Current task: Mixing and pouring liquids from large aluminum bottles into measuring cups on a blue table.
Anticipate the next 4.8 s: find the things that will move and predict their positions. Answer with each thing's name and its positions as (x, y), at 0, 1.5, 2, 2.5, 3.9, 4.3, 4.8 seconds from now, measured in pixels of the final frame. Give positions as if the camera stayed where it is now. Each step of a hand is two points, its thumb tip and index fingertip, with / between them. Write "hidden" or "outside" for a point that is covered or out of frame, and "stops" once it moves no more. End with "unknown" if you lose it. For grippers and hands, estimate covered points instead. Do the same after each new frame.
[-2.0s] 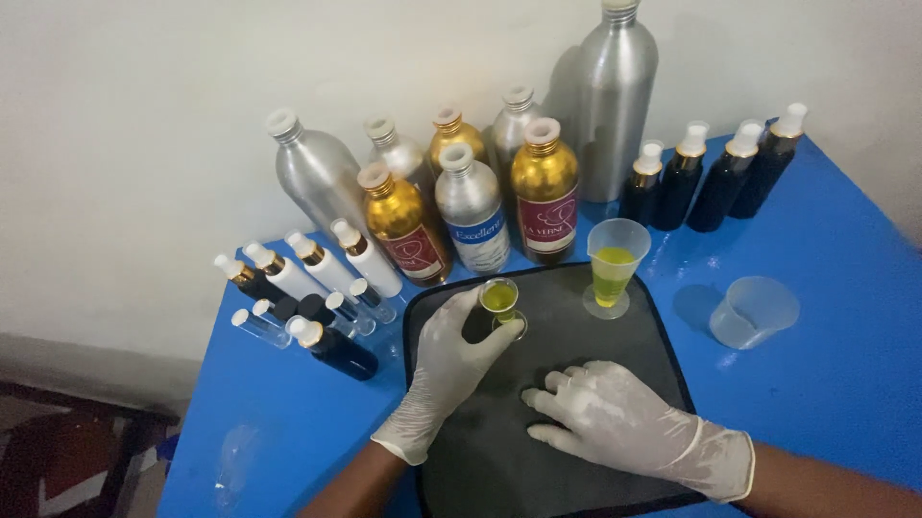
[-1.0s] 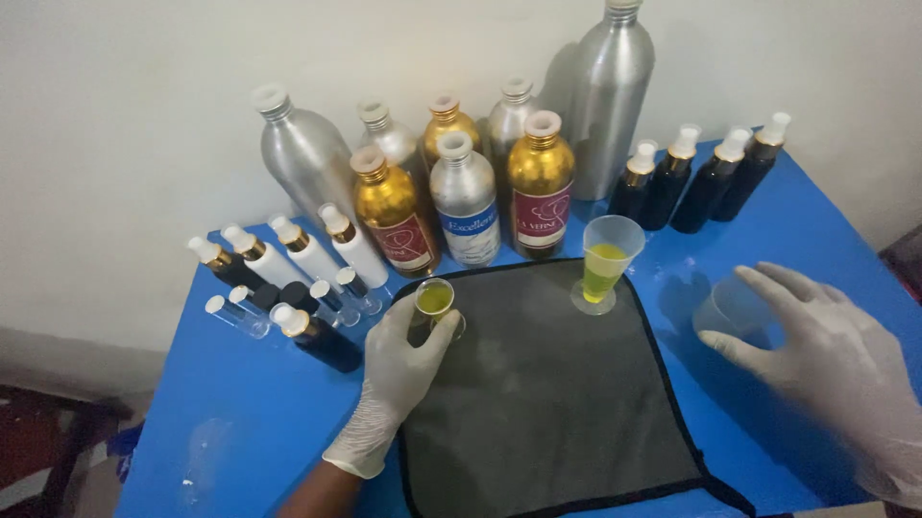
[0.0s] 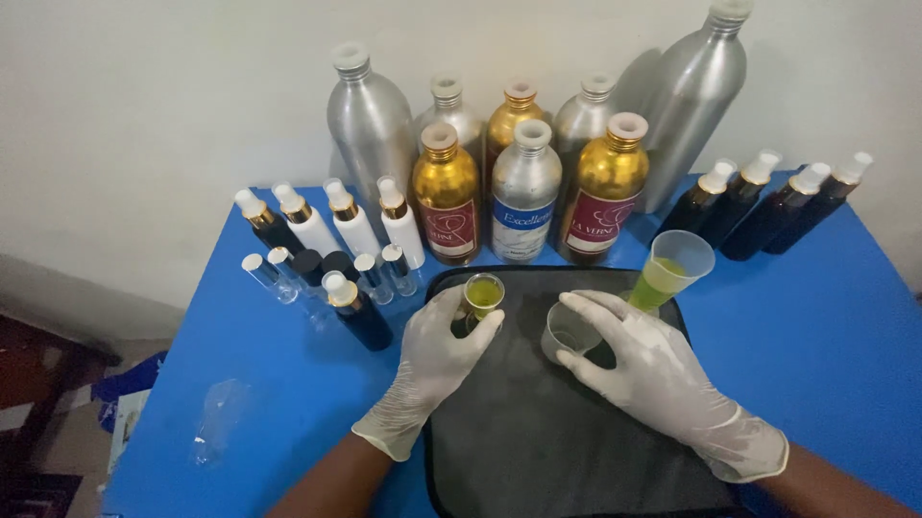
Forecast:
tall conical plastic measuring cup: (666, 275) (665, 271) (659, 250) (653, 266) stops
right hand: (563, 361)/(562, 293) (638, 300)/(660, 269) (629, 282)/(652, 247) (635, 305)/(662, 258) (652, 302)/(672, 246) (652, 306)/(670, 247) (659, 302)/(680, 244)

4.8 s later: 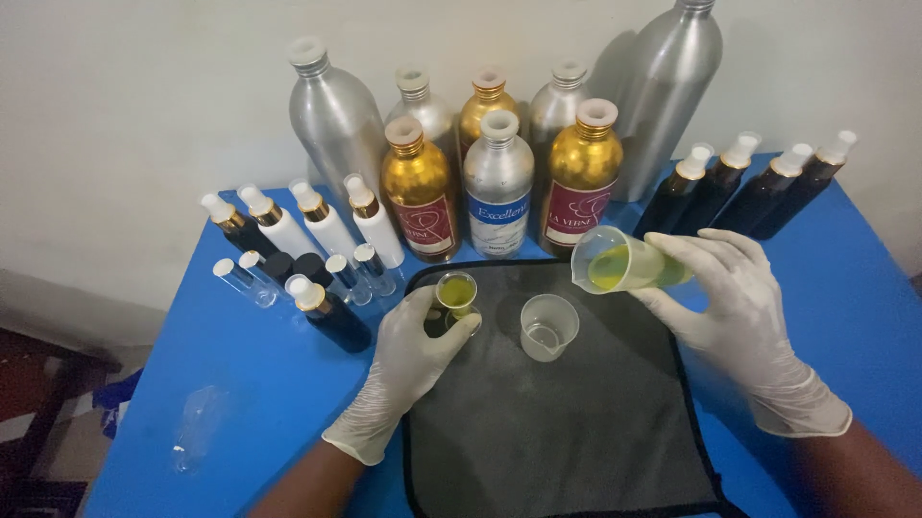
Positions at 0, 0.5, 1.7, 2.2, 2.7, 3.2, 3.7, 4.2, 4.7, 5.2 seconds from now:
small clear measuring glass: (457, 298) (457, 299) (456, 298) (456, 297) (457, 296) (465, 300) (473, 303) (483, 306) (488, 304) (496, 302)
left hand: (475, 321)/(455, 298) (475, 322)/(454, 297) (474, 322)/(452, 296) (473, 320)/(452, 298) (473, 318)/(455, 293) (480, 323)/(464, 294) (487, 331)/(473, 298) (494, 334)/(477, 289) (493, 336)/(479, 299) (492, 335)/(482, 295)

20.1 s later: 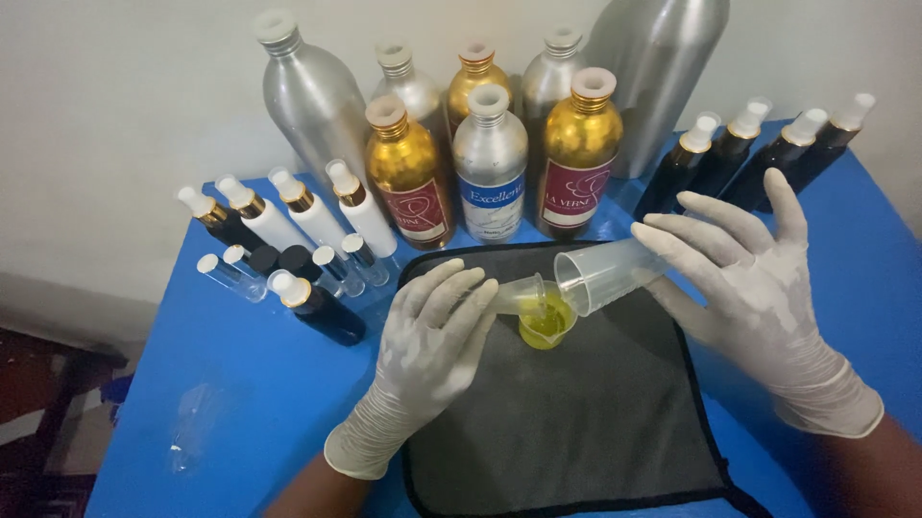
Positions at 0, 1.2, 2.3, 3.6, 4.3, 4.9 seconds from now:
small clear measuring glass: (519, 296) (516, 305) (519, 302) (521, 302) (523, 295) (499, 283)
tall conical plastic measuring cup: (612, 272) (608, 268) (609, 272) (603, 275) (625, 258) (801, 223)
left hand: (494, 322)/(494, 283) (488, 330)/(491, 292) (490, 329)/(491, 290) (492, 326)/(495, 288) (502, 330)/(493, 285) (490, 318)/(475, 277)
right hand: (645, 278)/(639, 233) (673, 263)/(646, 221) (674, 274)/(644, 236) (644, 283)/(633, 240) (637, 307)/(657, 245) (751, 266)/(799, 240)

